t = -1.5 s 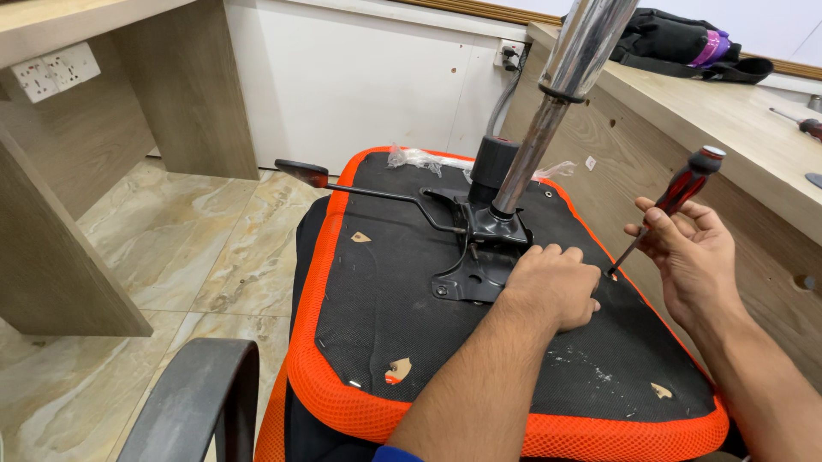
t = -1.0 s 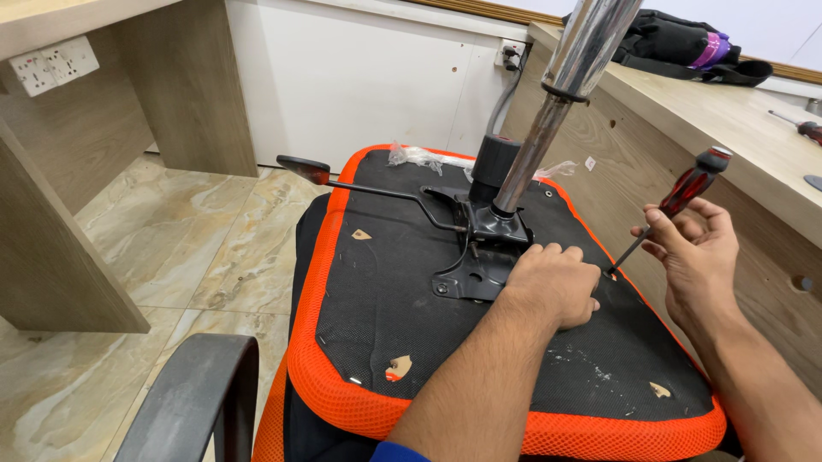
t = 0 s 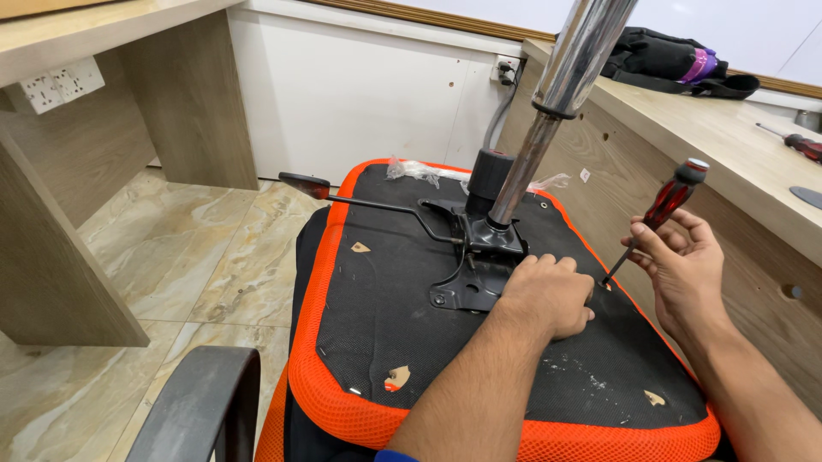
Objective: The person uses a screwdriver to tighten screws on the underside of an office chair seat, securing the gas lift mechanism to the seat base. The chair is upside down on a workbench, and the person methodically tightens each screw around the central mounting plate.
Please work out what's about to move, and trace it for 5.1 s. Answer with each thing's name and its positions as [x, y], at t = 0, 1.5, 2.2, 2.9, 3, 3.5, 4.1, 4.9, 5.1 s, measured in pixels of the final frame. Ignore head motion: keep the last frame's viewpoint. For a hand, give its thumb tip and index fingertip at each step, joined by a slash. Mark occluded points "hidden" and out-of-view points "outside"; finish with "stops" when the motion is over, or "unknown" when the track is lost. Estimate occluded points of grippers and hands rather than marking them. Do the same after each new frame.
red and black screwdriver: [656, 217] [658, 217] [661, 216] [661, 214] [662, 215] [665, 216] [674, 215] stops
left hand: [593, 318]/[579, 301] [590, 319]/[580, 300] [590, 318]/[580, 298] [591, 316]/[580, 298] [590, 317]/[579, 297] [625, 332]/[600, 299] [646, 329]/[613, 283] [636, 328]/[608, 291] [635, 327]/[609, 292]
right hand: [641, 229]/[663, 213] [648, 228]/[657, 210] [652, 224]/[656, 213] [655, 226]/[678, 208] [657, 225]/[681, 208] [657, 224]/[661, 215] [662, 224]/[667, 220] stops

